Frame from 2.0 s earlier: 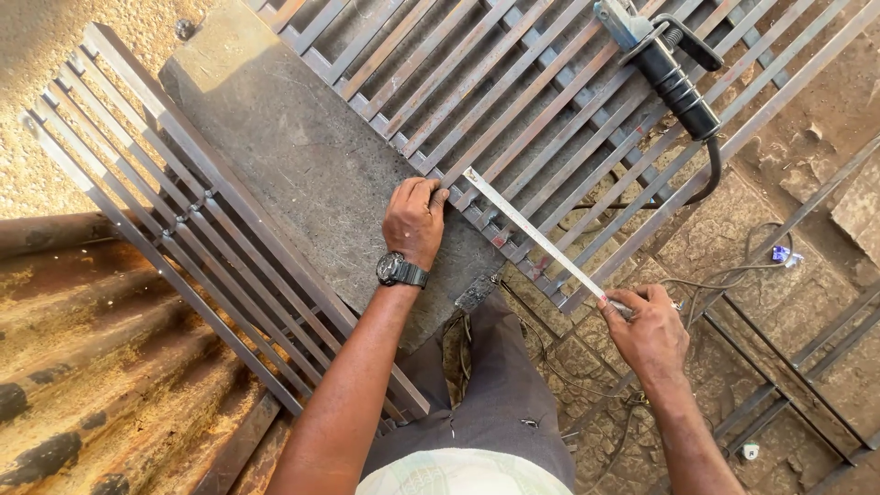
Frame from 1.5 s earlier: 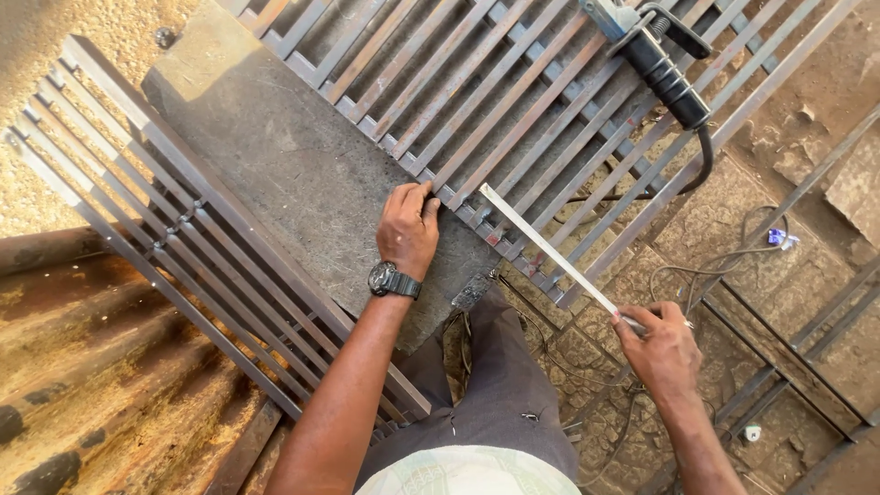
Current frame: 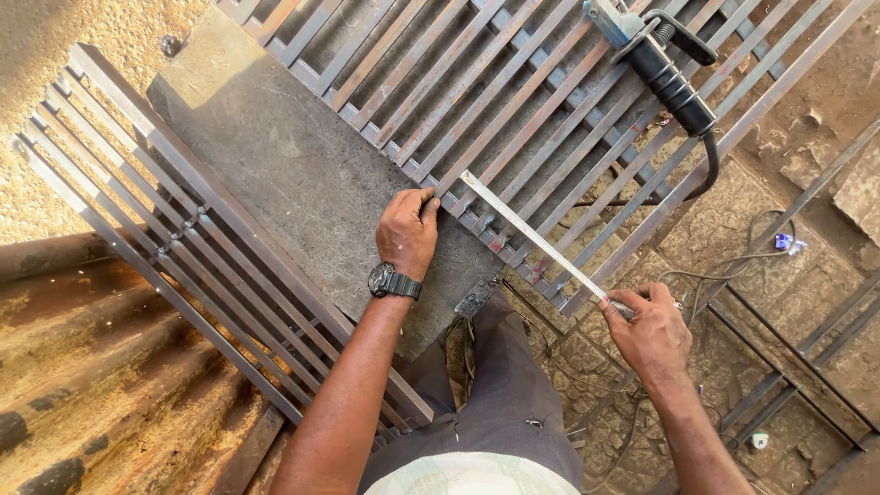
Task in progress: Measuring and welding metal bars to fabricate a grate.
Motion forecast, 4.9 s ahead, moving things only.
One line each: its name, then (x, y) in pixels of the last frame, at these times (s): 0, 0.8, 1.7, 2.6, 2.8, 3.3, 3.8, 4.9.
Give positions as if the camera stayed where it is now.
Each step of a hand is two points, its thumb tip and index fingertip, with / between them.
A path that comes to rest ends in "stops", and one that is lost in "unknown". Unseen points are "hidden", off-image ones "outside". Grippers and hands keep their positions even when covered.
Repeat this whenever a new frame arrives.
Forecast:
white and green tape measure: (620, 308) (621, 309) (610, 289) (594, 270) (590, 268) (590, 269) (589, 268) (408, 303)
left hand: (435, 200)/(430, 192) (434, 197)/(428, 193) (436, 195)/(414, 174) (432, 190)/(412, 169) (431, 189)/(413, 168) (433, 190)/(411, 168) (432, 188)/(412, 168) (431, 182)/(411, 162)
right hand: (602, 313)/(613, 303) (606, 312)/(615, 302) (590, 293)/(601, 282) (575, 272)/(585, 260) (572, 270)/(584, 259) (572, 271)/(584, 261) (571, 272)/(582, 261) (402, 312)/(403, 281)

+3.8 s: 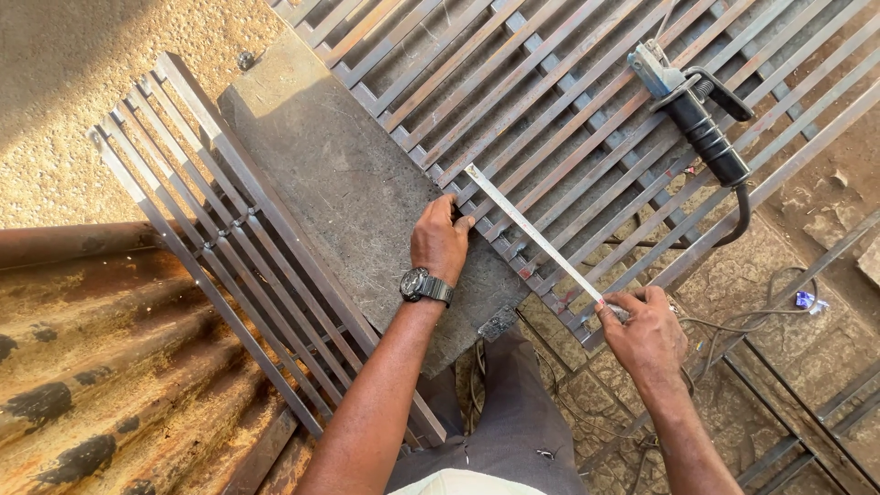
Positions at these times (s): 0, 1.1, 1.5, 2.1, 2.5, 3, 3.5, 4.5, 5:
white and green tape measure: (616, 312) (435, 326) (443, 323) stops
welding electrode holder with rod: (690, 115) (690, 115) (690, 115) (693, 104) (722, 155) (762, 435) (581, 464) (528, 432) (527, 428)
left hand: (469, 219)/(452, 198) (469, 213)/(452, 193) (471, 214)/(454, 194) (468, 210)/(451, 189) (463, 205)/(448, 186) (466, 205)/(453, 187) (465, 199)/(449, 179) (462, 188)/(450, 168) (465, 184)/(448, 165)
right hand: (597, 314)/(609, 305) (427, 334)/(431, 304) (535, 282)/(561, 255) (700, 167)/(730, 115) (709, 204)/(748, 179) (716, 438)/(747, 402) (512, 471)/(555, 429) (468, 448)/(510, 406) (467, 446)/(512, 402)

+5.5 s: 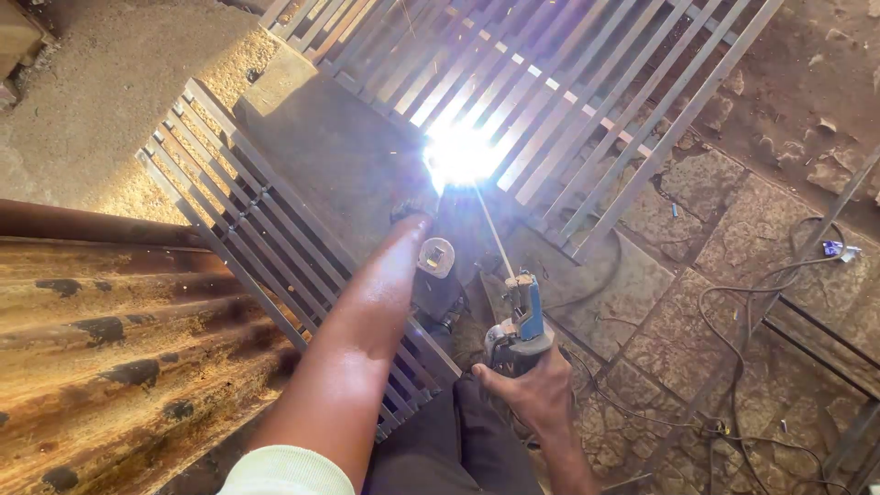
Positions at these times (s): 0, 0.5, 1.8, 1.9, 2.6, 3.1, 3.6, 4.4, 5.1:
welding electrode holder with rod: (521, 330) (518, 328) (522, 322) (526, 322) (509, 312) (504, 309) (504, 308) (612, 400) outside
left hand: (447, 165)/(438, 157) (439, 166)/(434, 151) (440, 156)/(435, 151) (440, 158)/(437, 151) (438, 166)/(441, 154) (441, 162)/(438, 155) (441, 162)/(439, 153) (438, 162)/(436, 152) (463, 294)/(425, 248)
right hand: (476, 368)/(517, 329) (475, 366)/(520, 324) (473, 361)/(514, 326) (474, 361)/(517, 326) (464, 355)/(505, 314) (463, 351)/(508, 303) (461, 351)/(507, 303) (567, 400)/(585, 388) outside

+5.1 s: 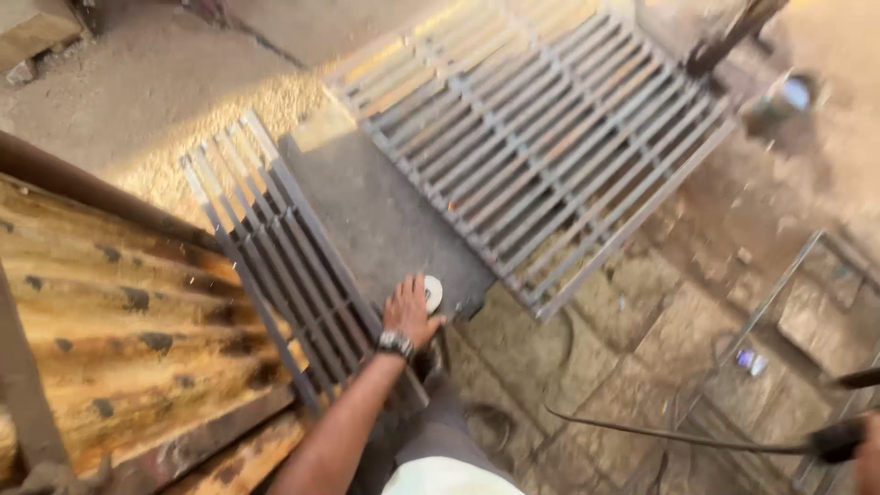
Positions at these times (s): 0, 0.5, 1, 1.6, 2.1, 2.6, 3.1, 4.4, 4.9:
white and green tape measure: (430, 293) (426, 318) (464, 425) (599, 260) (599, 301) (599, 301) (594, 290) (588, 292) (585, 284)
welding electrode holder with rod: (846, 433) (644, 120) (576, 148) (611, 166) stops
left hand: (441, 319)/(416, 272) (440, 333)/(411, 309) (426, 428)/(411, 423) (553, 273)/(556, 268) (520, 242)/(523, 230) (523, 156)/(504, 149) (514, 157)/(506, 161) stops
right hand: (822, 453)/(841, 444) (642, 157)/(669, 107) (579, 174)/(599, 132) (562, 293)/(556, 260) (599, 333)/(594, 306) (592, 324)/(599, 314) (588, 317)/(594, 308) (583, 319)/(588, 311) (578, 312)/(584, 304)

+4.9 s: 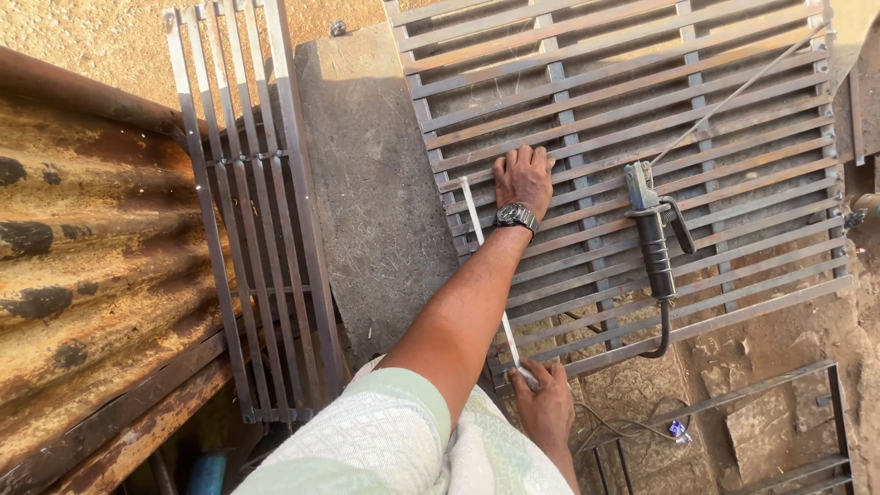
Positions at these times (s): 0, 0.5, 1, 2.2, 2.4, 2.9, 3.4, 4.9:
white and green tape measure: (528, 377) (521, 364) (521, 362) (515, 358) (514, 348) (513, 342) stops
left hand: (553, 160)/(544, 155) (551, 166)/(523, 131) stops
right hand: (510, 372)/(522, 362) (506, 360)/(519, 350) (507, 360)/(520, 350) (501, 355)/(514, 345) (502, 346)/(514, 335) (498, 339)/(511, 330) stops

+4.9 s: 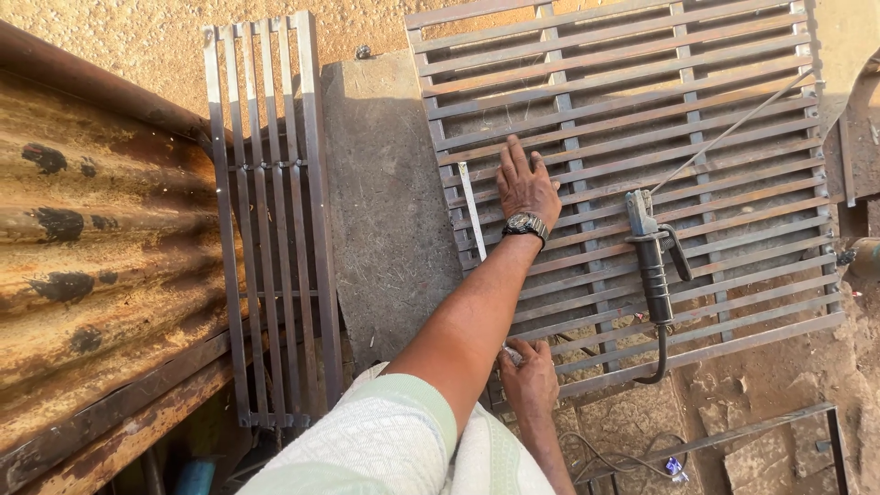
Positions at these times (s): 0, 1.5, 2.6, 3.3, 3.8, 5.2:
white and green tape measure: (512, 355) (510, 351) (394, 281) stops
welding electrode holder with rod: (650, 256) (650, 256) (650, 256) (664, 223) (841, 186) (600, 220)
left hand: (555, 183)/(534, 151) (556, 181)/(535, 149) (556, 166)/(534, 134) (541, 154)/(519, 119) (542, 144)/(519, 109) (542, 148)/(516, 111)
right hand: (499, 353)/(511, 342) (497, 350)/(509, 340) (489, 343)/(485, 310) (655, 259)/(688, 221) (810, 206)/(815, 155) (604, 259)/(609, 164)

